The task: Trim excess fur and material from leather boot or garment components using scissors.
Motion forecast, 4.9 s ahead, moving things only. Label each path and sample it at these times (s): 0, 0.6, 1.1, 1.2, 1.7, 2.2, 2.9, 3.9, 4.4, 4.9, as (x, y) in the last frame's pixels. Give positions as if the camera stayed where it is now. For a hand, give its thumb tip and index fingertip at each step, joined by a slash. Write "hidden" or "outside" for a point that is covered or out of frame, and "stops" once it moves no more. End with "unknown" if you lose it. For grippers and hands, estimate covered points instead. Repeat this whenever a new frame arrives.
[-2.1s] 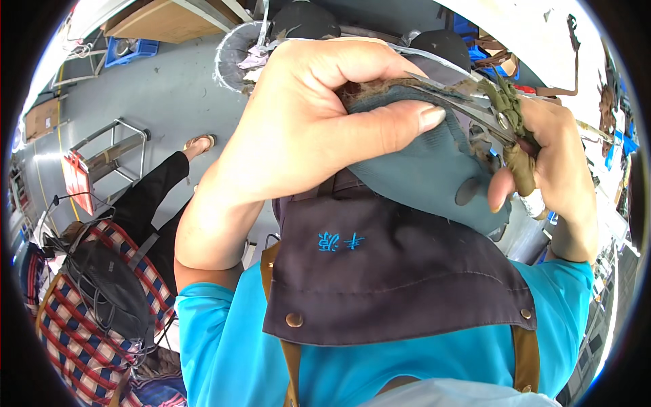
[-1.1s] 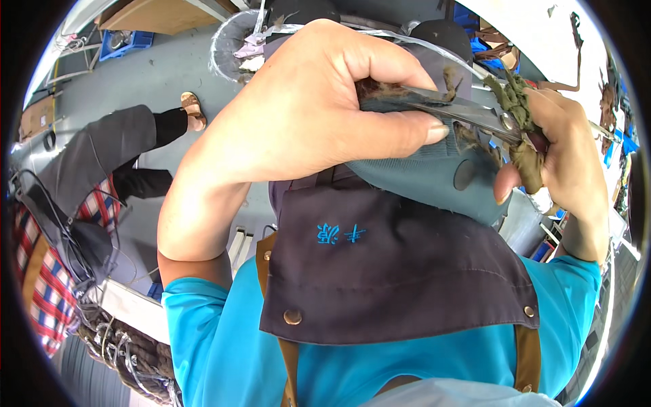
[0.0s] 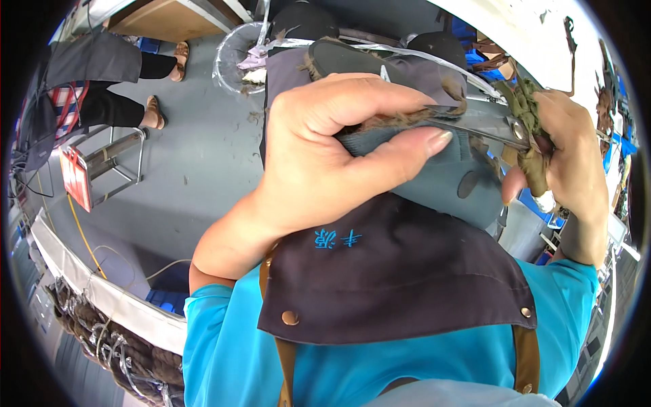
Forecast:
scissors with cloth-wrapped handles: (518, 129) (524, 132) (521, 132) (521, 134) (520, 131) (523, 125) (510, 143) (514, 139) (516, 149) (517, 158)
gray fur-lined leather piece: (437, 173) (456, 172) (452, 174) (453, 180) (452, 182) (448, 169) (448, 155) (443, 169) (442, 190) (444, 203)
left hand: (422, 149)/(428, 111) (446, 148)/(454, 121) (440, 153)/(446, 125) (445, 149)/(450, 123) (444, 151)/(447, 127) (437, 147)/(442, 114) (442, 117)/(437, 82) (431, 139)/(437, 109) (428, 164)/(434, 136) (428, 177)/(436, 153)
right hand: (518, 162)/(527, 121) (523, 172)/(528, 118) (523, 169)/(536, 126) (524, 167)/(537, 121) (532, 155)/(542, 123) (535, 212)/(528, 137) (495, 201)/(520, 158) (522, 164)/(535, 142) (521, 184)/(529, 139) (525, 185)/(541, 149)

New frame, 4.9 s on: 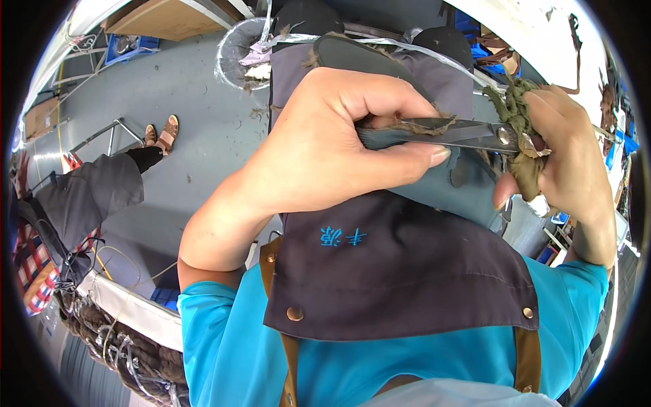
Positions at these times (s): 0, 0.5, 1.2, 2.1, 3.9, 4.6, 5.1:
scissors with cloth-wrapped handles: (507, 136) (501, 90) (504, 80) (475, 107) (468, 175) (488, 189) (514, 262)
gray fur-lined leather piece: (432, 183) (436, 137) (482, 110) hidden hidden hidden hidden
gray fur-lined leather piece: hidden hidden hidden hidden (491, 175) (488, 168) (498, 212)
white tether cord: (417, 49) (417, 49) hidden (387, 48) (403, 98) (409, 104) (409, 88)
left hand: (411, 155)/(417, 130) (406, 120)/(411, 92) (424, 110)/(418, 70) unknown
right hand: (517, 164)/(530, 126) (519, 126)/(527, 95) (496, 66)/(484, 84) (460, 72)/(451, 75) (469, 189)/(468, 186) (495, 186)/(490, 192) (511, 250)/(510, 244)

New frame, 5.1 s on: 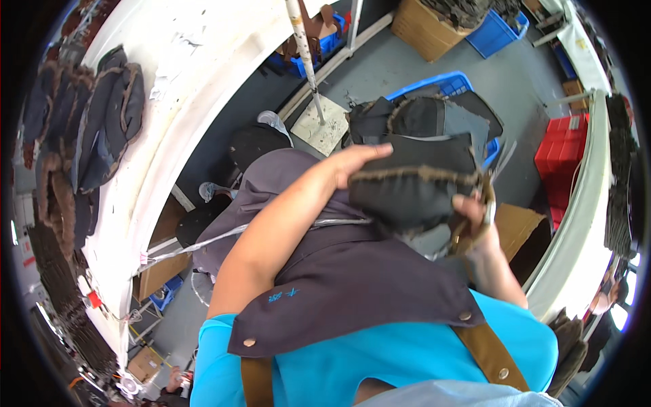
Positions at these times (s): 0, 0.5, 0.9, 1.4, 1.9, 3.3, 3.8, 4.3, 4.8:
scissors with cloth-wrapped handles: (484, 198) (405, 140) (154, 270) (177, 249) (184, 246) (186, 236) (155, 258) (173, 277) (182, 292)
gray fur-lined leather piece: (415, 183) (204, 150) (128, 230) (218, 246) (208, 279) (224, 248) (202, 264) (232, 296) (240, 302)
white tether cord: (244, 229) (179, 260) (188, 258) (167, 265) stops
left hand: (377, 140)/(383, 155) (248, 251)/(215, 211) (213, 260)/(172, 266) (186, 340)/(156, 352) (176, 309)/(179, 303) (198, 284)/(204, 274) (166, 309)/(160, 304) (209, 312)/(210, 307) (210, 318)/(211, 311)
right hand: (460, 200)/(463, 187) (408, 180)/(391, 151) (185, 309)/(147, 255) (197, 269)/(184, 250) (196, 266)/(194, 244) (194, 254)/(193, 236) (173, 272)/(159, 252) (201, 307)/(202, 287) (204, 318)/(200, 298)

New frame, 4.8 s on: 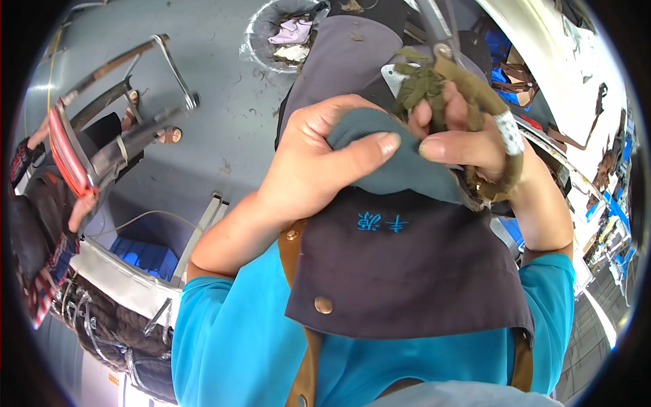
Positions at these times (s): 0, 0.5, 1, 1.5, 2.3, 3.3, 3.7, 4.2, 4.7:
scissors with cloth-wrapped handles: (450, 69) (486, 154) (471, 151) (444, 135) (480, 174) (469, 163) (469, 167) (475, 169) (474, 171)
gray fur-lined leather piece: (402, 163) (414, 160) (409, 143) (351, 122) (427, 171) (413, 168) (417, 170) (415, 172) (415, 176)
left hand: (393, 142)/(396, 132) (392, 141)/(394, 117) (390, 130)/(391, 108) (333, 106)/(329, 78) (410, 159)/(411, 130) (401, 159)/(405, 136) (403, 161)/(408, 137) (397, 153)/(404, 130) (400, 162)/(403, 139)
right hand: (430, 155)/(407, 93) (484, 179)/(494, 143) (471, 180)/(478, 143) (440, 205)/(445, 115) (479, 195)/(492, 171) (468, 187)/(473, 158) (470, 191)/(475, 167) (469, 194)/(477, 169) (475, 197)/(481, 176)

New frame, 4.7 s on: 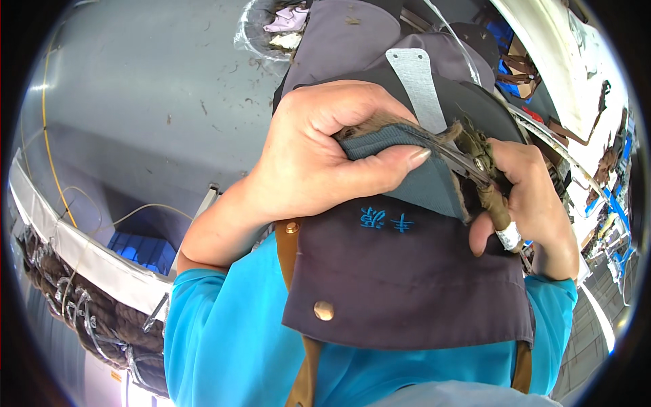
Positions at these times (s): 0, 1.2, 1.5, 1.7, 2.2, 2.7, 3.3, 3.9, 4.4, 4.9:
scissors with cloth-wrapped handles: (480, 169) (480, 166) (485, 162) (483, 160) (487, 154) (489, 152) (486, 154) (479, 154) (478, 156) (472, 155)
gray fur-lined leather piece: (422, 175) (410, 177) (414, 178) (417, 178) (411, 177) (413, 178) (408, 186) (406, 189) (407, 191) (414, 193)
left hand: (406, 159)/(411, 136) (393, 153)/(393, 133) (399, 154)/(404, 138) (398, 156)/(405, 139) (400, 155)/(401, 137) (398, 157)/(399, 138) (394, 164)/(389, 149) (395, 166)/(392, 150) (392, 170)/(367, 157) (399, 173)/(378, 156)
right hand: (480, 195)/(488, 174) (478, 195)/(482, 178) (483, 191)/(491, 169) (488, 184)/(500, 154) (498, 179)/(503, 148) (492, 175)/(497, 156) (497, 183)/(502, 157) (491, 171)/(504, 152) (502, 175)/(515, 153) (503, 178)/(507, 150)

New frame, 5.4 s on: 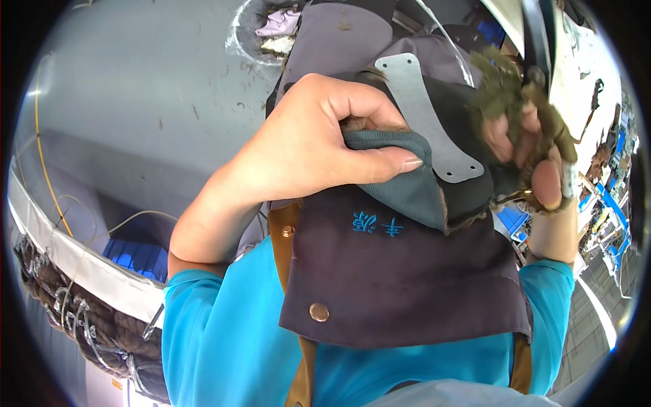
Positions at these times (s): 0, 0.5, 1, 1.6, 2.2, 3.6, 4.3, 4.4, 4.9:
scissors with cloth-wrapped handles: (531, 92) (578, 82) hidden (547, 147) (513, 82) (511, 84) (504, 68) (502, 68) (493, 70)
gray fur-lined leather piece: (412, 178) (471, 118) (560, 125) (468, 191) (439, 166) (425, 159) (429, 146) (431, 145) (422, 150)
white tether cord: (448, 39) (448, 39) (482, 180) (415, 28) stops
left hand: (397, 165)/(393, 147) (364, 88)/outside unknown
right hand: (512, 158)/(485, 119) (506, 166)/(513, 82) (607, 197)/(607, 136) (498, 194)/(512, 148) (469, 145)/(465, 69) (467, 137)/(466, 95) (472, 136)/(468, 96) (471, 135)/(466, 97) (463, 132)/(456, 97)

